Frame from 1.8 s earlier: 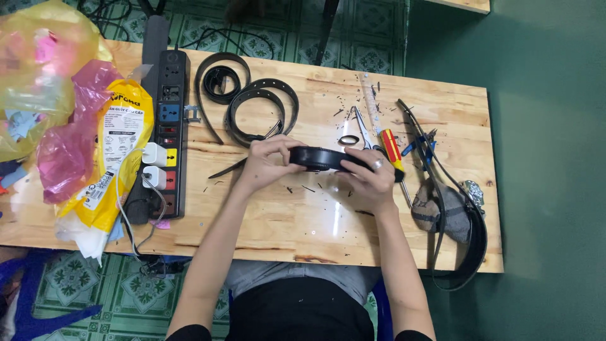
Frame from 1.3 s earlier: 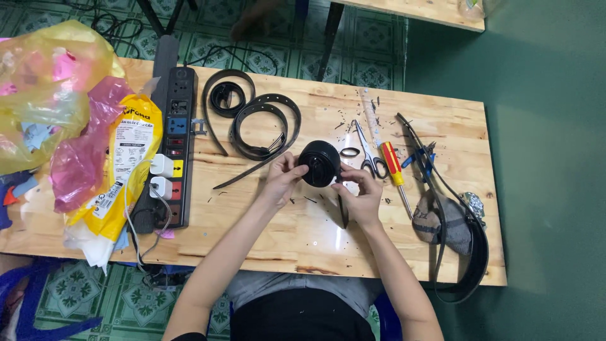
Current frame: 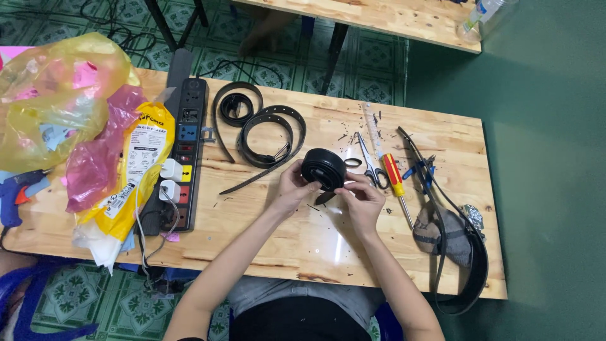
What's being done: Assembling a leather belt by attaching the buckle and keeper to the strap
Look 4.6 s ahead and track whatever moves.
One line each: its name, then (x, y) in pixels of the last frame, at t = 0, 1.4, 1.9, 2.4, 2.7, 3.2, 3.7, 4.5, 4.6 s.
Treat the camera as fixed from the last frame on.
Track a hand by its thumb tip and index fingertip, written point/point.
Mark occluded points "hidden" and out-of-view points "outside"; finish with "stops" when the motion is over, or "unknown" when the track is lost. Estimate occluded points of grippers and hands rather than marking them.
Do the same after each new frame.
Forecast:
black leather belt: (323, 170) (322, 169) (325, 170) (351, 159) (337, 163) (337, 165) (333, 170) stops
left hand: (323, 184)/(313, 164) (325, 185)/(309, 168) (331, 187)/(314, 171) (328, 183)/(323, 163) (322, 175)/(319, 163) (314, 171)/(317, 167) (322, 180)/(318, 169) (320, 176)/(326, 173) (319, 175)/(326, 172)
right hand: (335, 188)/(344, 187) (335, 190)/(339, 170) (334, 192)/(340, 174) (350, 177)/(351, 171) (340, 180)/(343, 170) (339, 183)/(340, 178) (341, 188)/(337, 186) stops

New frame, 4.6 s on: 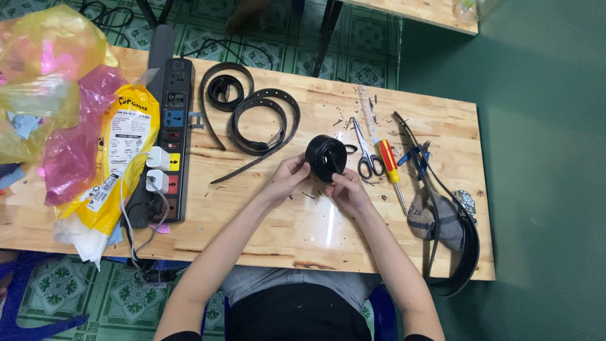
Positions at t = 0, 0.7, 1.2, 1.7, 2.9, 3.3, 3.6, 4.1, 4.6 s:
black leather belt: (326, 157) (325, 159) (327, 167) (328, 168) (312, 158) (315, 152) (315, 154) (313, 151) (319, 155)
left hand: (314, 163)/(320, 160) (306, 163)/(316, 163) (313, 181)/(327, 178) (315, 173)/(328, 179) (300, 158)/(300, 161) (314, 164)/(316, 157) (314, 165)/(315, 158) (316, 169)/(315, 156) (327, 174)/(314, 162)
right hand: (333, 176)/(331, 175) (329, 178)/(330, 177) (330, 186)/(329, 183) (329, 188)/(327, 181) (327, 173)/(337, 179) (316, 187)/(317, 163) (312, 189)/(314, 165) (314, 193)/(315, 162) (319, 184)/(319, 161)

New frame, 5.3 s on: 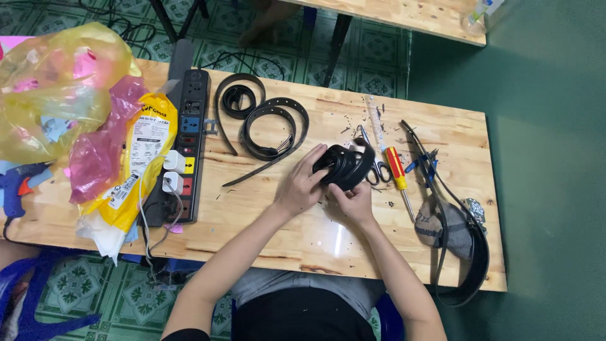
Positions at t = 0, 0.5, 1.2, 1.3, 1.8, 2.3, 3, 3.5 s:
black leather belt: (343, 167) (334, 165) (317, 148) (316, 150) (316, 159) (322, 166) (334, 167) (333, 187)
left hand: (319, 178)/(329, 171) (322, 169)/(326, 163) (290, 149)/(301, 150) (290, 148)/(302, 149) (293, 151)/(310, 148) (304, 160)/(301, 170) (324, 180)/(318, 184) (319, 164)/(325, 170)
right hand: (332, 186)/(335, 189) (327, 186)/(326, 176) (337, 176)/(350, 179) (342, 174)/(354, 175) (356, 168)/(365, 169) (368, 168)/(372, 164) (401, 163)/(376, 162) (413, 173)/(390, 181)

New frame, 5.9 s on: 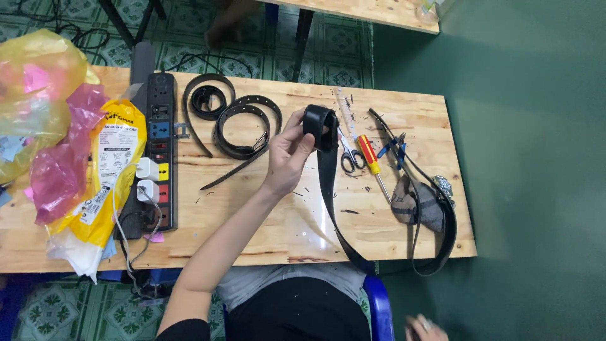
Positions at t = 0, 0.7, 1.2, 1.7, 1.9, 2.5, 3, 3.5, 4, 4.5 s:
black leather belt: (325, 147) (304, 160) (308, 164) (311, 166) (314, 169) (317, 171) (317, 167) (321, 165) (316, 156) (328, 153)
left hand: (313, 132)/(325, 125) (294, 145)/(303, 143) (306, 158)/(302, 148) (300, 157)/(303, 144) (305, 154)/(305, 144) (304, 159)/(301, 141) (306, 157)/(294, 145) (311, 154)/(305, 138) (296, 154)/(305, 141) (304, 165)/(310, 146)

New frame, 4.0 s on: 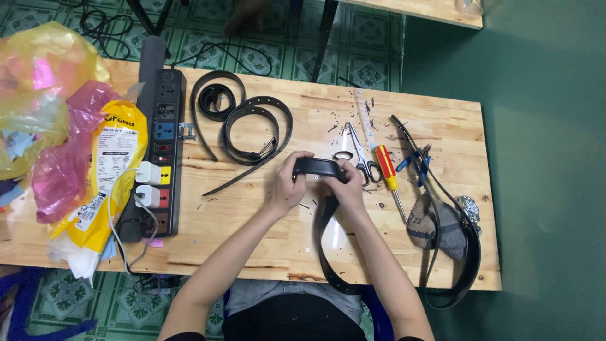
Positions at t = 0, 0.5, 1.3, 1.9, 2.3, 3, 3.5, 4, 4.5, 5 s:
black leather belt: (325, 171) (338, 169) (345, 161) (337, 165) (313, 171) (307, 174) (301, 182) (306, 191) (307, 190) (313, 179)
left hand: (303, 168)/(313, 155) (310, 180)/(318, 161) (309, 185)/(320, 152) (292, 167)/(306, 137) (293, 165)/(302, 143) (292, 171)/(294, 142) (304, 162)/(294, 153) (313, 174)/(302, 163) (310, 171)/(301, 155) (316, 169)/(306, 153)
right hand: (322, 175)/(332, 174) (335, 172)/(343, 170) (341, 166)/(349, 165) (330, 173)/(343, 157) (318, 176)/(318, 166) (310, 179)/(309, 171) (299, 187)/(305, 185) (301, 185)/(306, 180) (303, 185)/(306, 180) (318, 177)/(319, 170)

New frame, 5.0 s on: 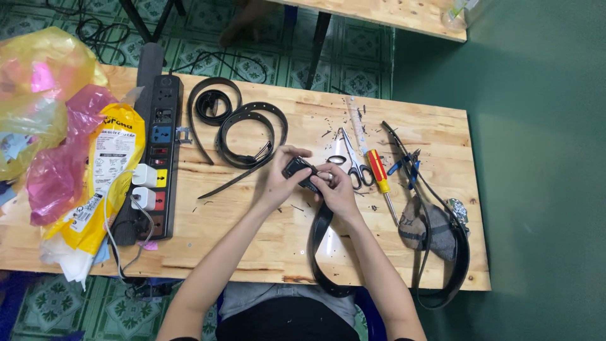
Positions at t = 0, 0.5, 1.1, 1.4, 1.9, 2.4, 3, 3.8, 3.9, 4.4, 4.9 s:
black leather belt: (308, 180) (321, 191) (312, 188) (305, 179) (298, 174) (292, 175) (288, 173) (308, 178) (308, 178) (310, 174) (315, 169)
left hand: (310, 170)/(300, 154) (315, 202)/(311, 183) (315, 199)/(307, 178) (315, 185)/(305, 175) (293, 160)/(300, 162) (284, 154)/(288, 150) (275, 152)/(284, 154) (305, 187)/(305, 150) (304, 186)/(305, 151) (307, 182)/(304, 153) (315, 184)/(310, 153)
right hand: (312, 178)/(313, 171) (312, 188)/(315, 173) (310, 184)/(320, 168) (314, 184)/(320, 167) (300, 181)/(309, 178) (293, 184)/(295, 174) (289, 187)/(298, 170) (313, 182)/(308, 182) (315, 181)/(309, 184) (318, 175)/(312, 184) (324, 174)/(313, 180)

